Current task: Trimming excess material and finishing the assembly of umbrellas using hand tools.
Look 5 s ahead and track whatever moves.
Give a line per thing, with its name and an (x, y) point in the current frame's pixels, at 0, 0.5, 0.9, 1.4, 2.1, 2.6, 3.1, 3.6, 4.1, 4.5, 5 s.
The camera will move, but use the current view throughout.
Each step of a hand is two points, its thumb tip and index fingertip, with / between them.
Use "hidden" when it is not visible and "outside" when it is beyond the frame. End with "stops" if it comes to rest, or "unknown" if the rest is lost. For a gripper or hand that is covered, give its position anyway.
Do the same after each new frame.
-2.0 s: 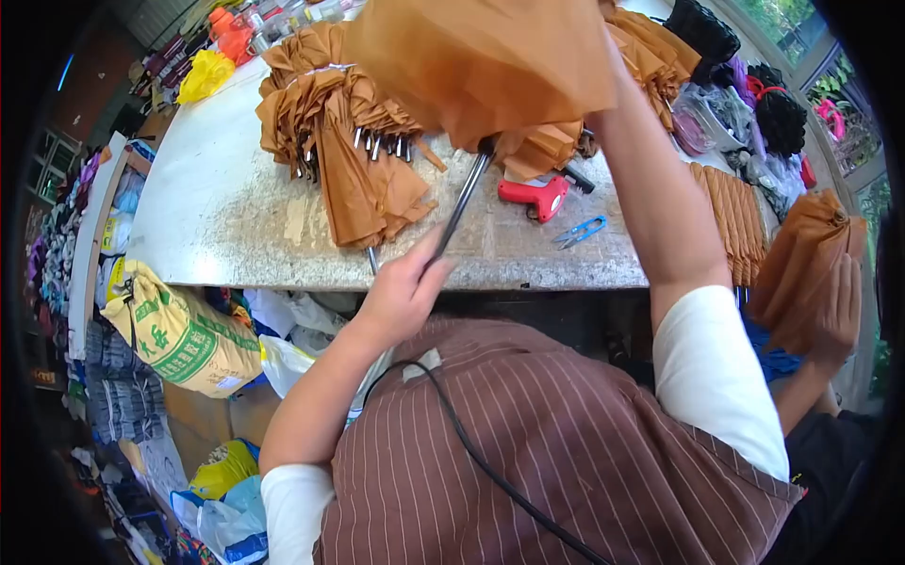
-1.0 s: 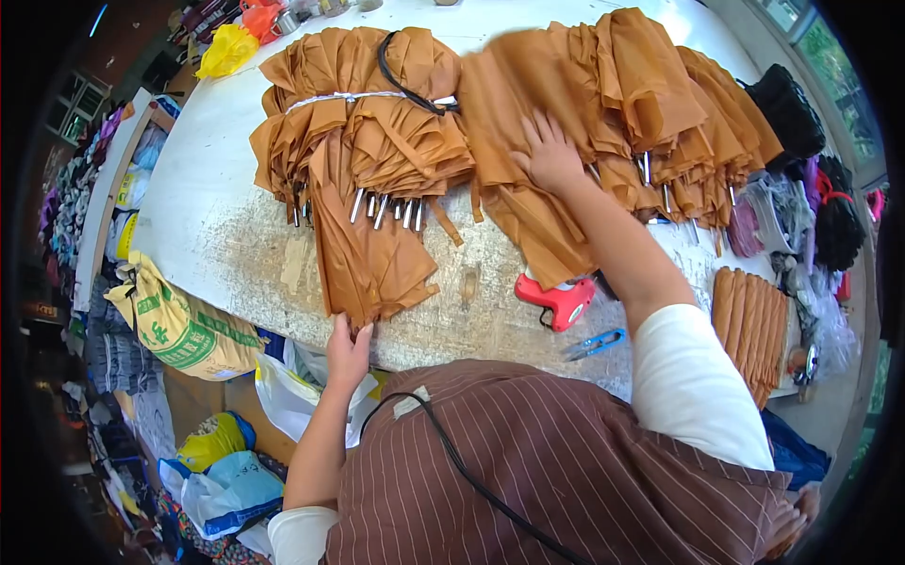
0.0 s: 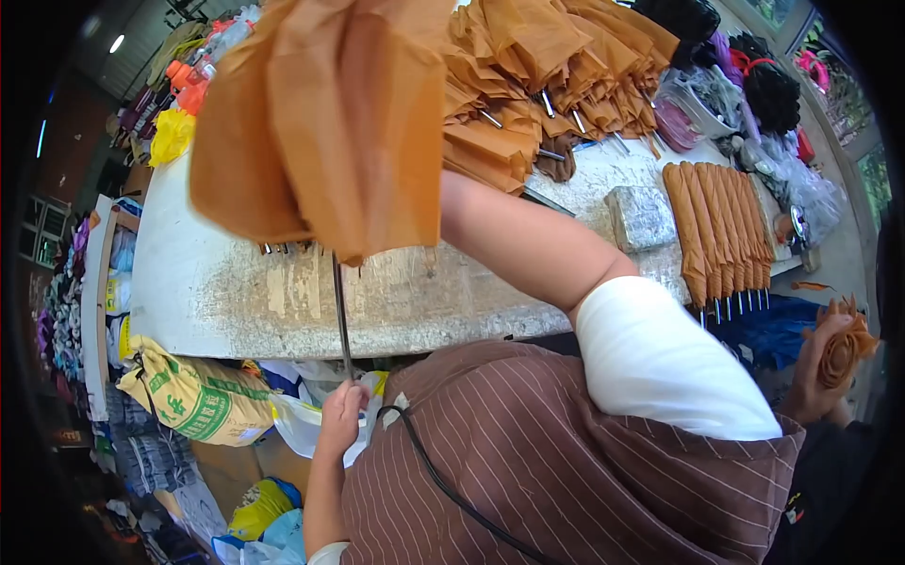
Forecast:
orange-brown folding umbrella: (328, 134) (243, 99) (183, 85) hidden hidden hidden hidden (97, 322) (253, 402) (280, 379) (283, 366)
blue thread snips: (564, 276) (564, 276) (564, 276) (564, 276) (564, 276) (564, 276) (564, 276) (564, 276) (572, 259) (546, 281) (442, 350)
left hand: (357, 390)/(367, 400) (318, 373)/(335, 362) (319, 375)/(346, 364) (319, 421)/(351, 406) (272, 518)/(308, 525) (285, 476)/(316, 469) (291, 469)/(316, 453) (272, 467)/(293, 447) (292, 502)/(306, 497) (362, 430)/(375, 397) (339, 351)/(345, 345)
right hand: (336, 117)/(297, 139) (328, 213)/(322, 223) (259, 148)/(241, 175) unknown

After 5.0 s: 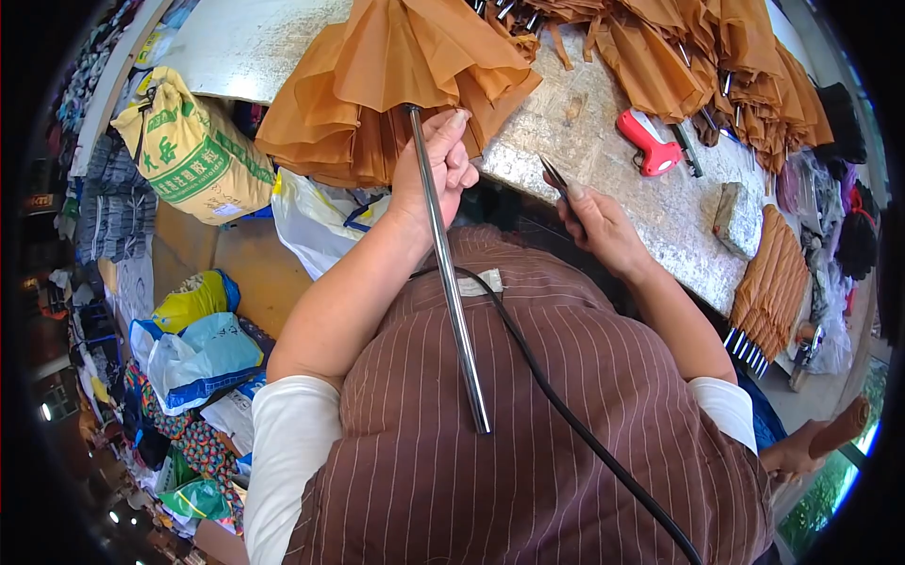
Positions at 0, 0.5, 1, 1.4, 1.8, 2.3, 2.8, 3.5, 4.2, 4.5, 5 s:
blue thread snips: (561, 189) (514, 140) (466, 144) (468, 150) (488, 165) (496, 166) (496, 174) (455, 176) (409, 160) stops
left hand: (459, 120)/(465, 120) (445, 131)/(454, 132) (391, 171)/(400, 164) (383, 186)/(391, 180) (388, 190)/(395, 184) (395, 189)/(404, 184) (379, 179)/(389, 174) (360, 145)/(374, 140) (359, 146)/(369, 138) (363, 153)/(369, 143) (356, 142)/(371, 143)
right hand: (566, 200)/(554, 210) (514, 157)/(510, 154) (457, 142)/(436, 152) (460, 154)/(442, 161) (482, 159)/(459, 167) (493, 158)/(466, 164) (493, 166)/(470, 174) (464, 192)/(461, 198) (433, 175)/(438, 172) (431, 180)/(437, 177) (427, 184)/(435, 183)

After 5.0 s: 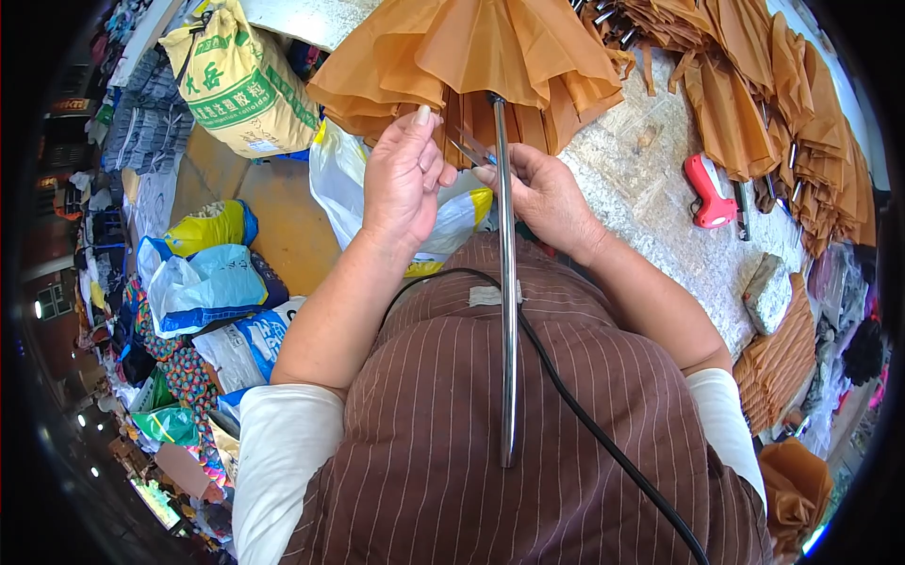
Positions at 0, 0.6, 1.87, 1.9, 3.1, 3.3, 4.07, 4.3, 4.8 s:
blue thread snips: (481, 155) (483, 150) (555, 237) (556, 234) (506, 236) (528, 218) (485, 168) (483, 248) (534, 238)
left hand: (417, 114)/(432, 119) (423, 122)/(436, 124) (445, 169)/(449, 152) (443, 169)/(446, 153) (460, 164)/(466, 148) (461, 166)/(467, 154) (451, 148)/(455, 147) (468, 164)/(465, 151) (516, 171)/(519, 160)
right hand: (482, 176)/(489, 176) (492, 168)/(493, 171) (560, 250)/(558, 246) (560, 247)/(559, 243) (512, 256)/(517, 235) (532, 239)/(534, 217) (484, 194)/(493, 179) (494, 263)/(498, 248) (531, 253)/(532, 235)

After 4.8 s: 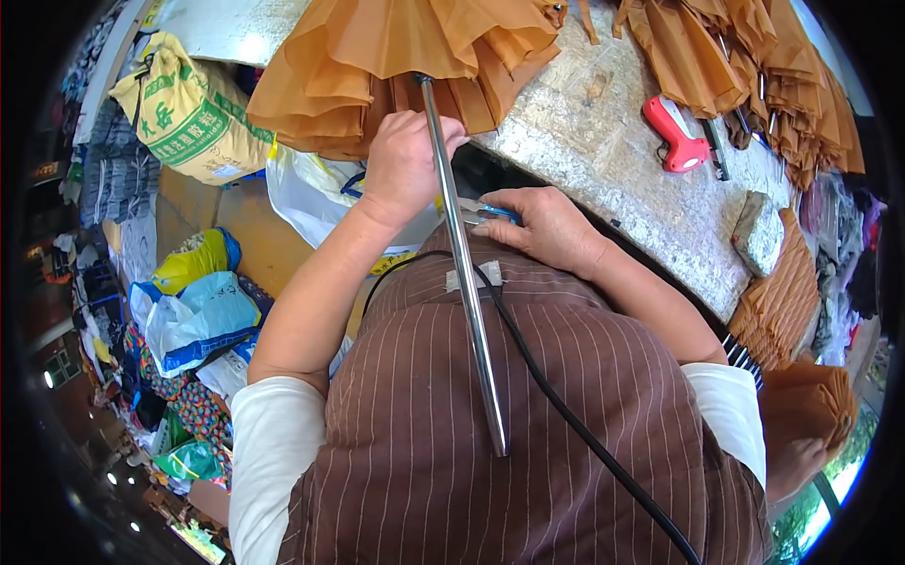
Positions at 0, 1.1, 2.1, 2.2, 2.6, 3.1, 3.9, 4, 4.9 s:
blue thread snips: (489, 213) (517, 173) (514, 168) (517, 168) (525, 153) (515, 145) (506, 209) (506, 203) (513, 148)
left hand: (457, 148)/(458, 137) (455, 126)/(455, 125) (446, 133)/(455, 123) (444, 132)/(454, 123) (442, 141)/(445, 130) (439, 137)/(442, 133) (460, 141)/(465, 129) (467, 143)/(473, 134) (470, 121)/(468, 116)
right hand: (488, 230)/(488, 210) (526, 198)/(526, 179) (519, 181)/(529, 166) (520, 180)/(530, 166) (524, 172)/(534, 157) (516, 165)/(525, 145) (516, 228)/(517, 213) (518, 227)/(518, 210) (505, 175)/(513, 160)

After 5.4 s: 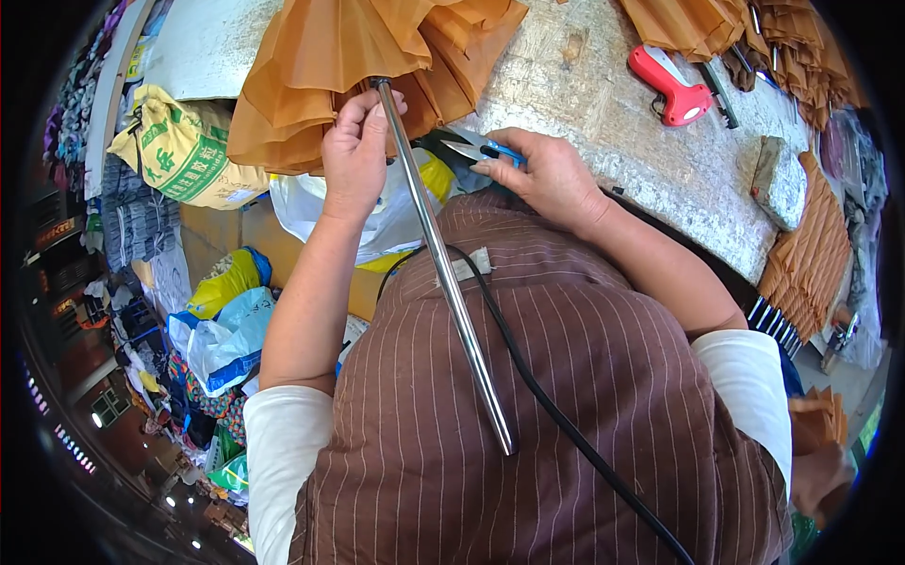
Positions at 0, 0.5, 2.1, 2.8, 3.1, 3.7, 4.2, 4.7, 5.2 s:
blue thread snips: (485, 151) (475, 140) (468, 174) (471, 170) (511, 113) (524, 148) (527, 148) (500, 126) (477, 131)
left hand: (387, 109)/(396, 103) (393, 124)/(404, 114) (404, 159)/(409, 150) unknown
right hand: (489, 167)/(498, 149) (478, 160)/(494, 141) (467, 162)/(446, 171) (474, 147)/(448, 159) (518, 98)/(480, 105) (532, 132)/(498, 143) (535, 132)/(502, 142) (504, 147)/(521, 137) (478, 152)/(501, 140)

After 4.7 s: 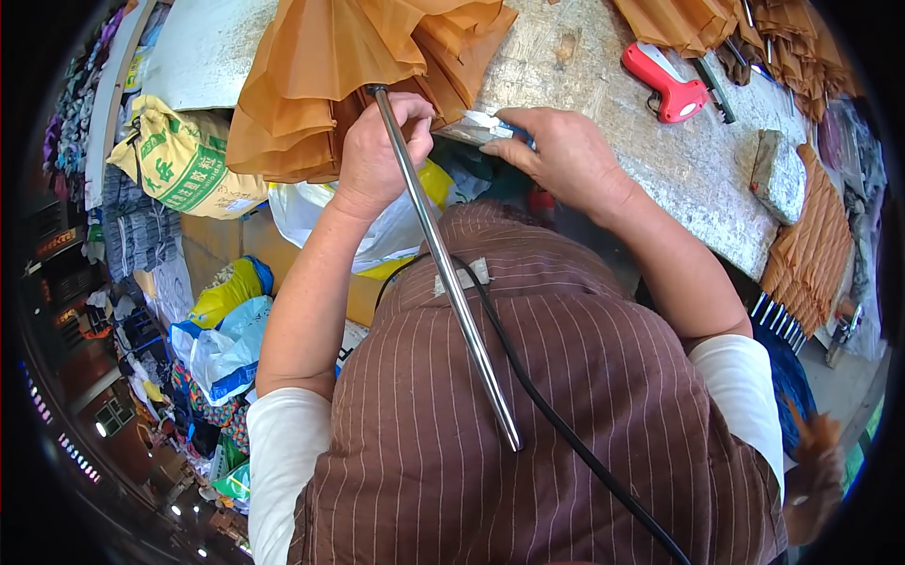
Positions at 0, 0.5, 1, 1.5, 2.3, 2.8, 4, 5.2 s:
orange-brown folding umbrella: (363, 78) (359, 76) (256, 56) (312, 25) outside hidden hidden hidden
orange-brown folding umbrella: hidden hidden hidden hidden hidden hidden outside (316, 31)
blue thread snips: (495, 129) (472, 133) (545, 152) (551, 145) (578, 105) hidden (621, 96) (621, 96)
left hand: (421, 132)/(426, 115) (423, 125)/(430, 111) (450, 62)/(461, 75) (444, 71)/(458, 84) (334, 117)/(391, 85) (324, 214)/(352, 161) outside (358, 239)/(365, 242)
right hand: (500, 150)/(517, 139) (474, 154)/(497, 142) (543, 173)/(551, 164) (548, 163)/(553, 153) (578, 121)/(577, 107) outside unknown

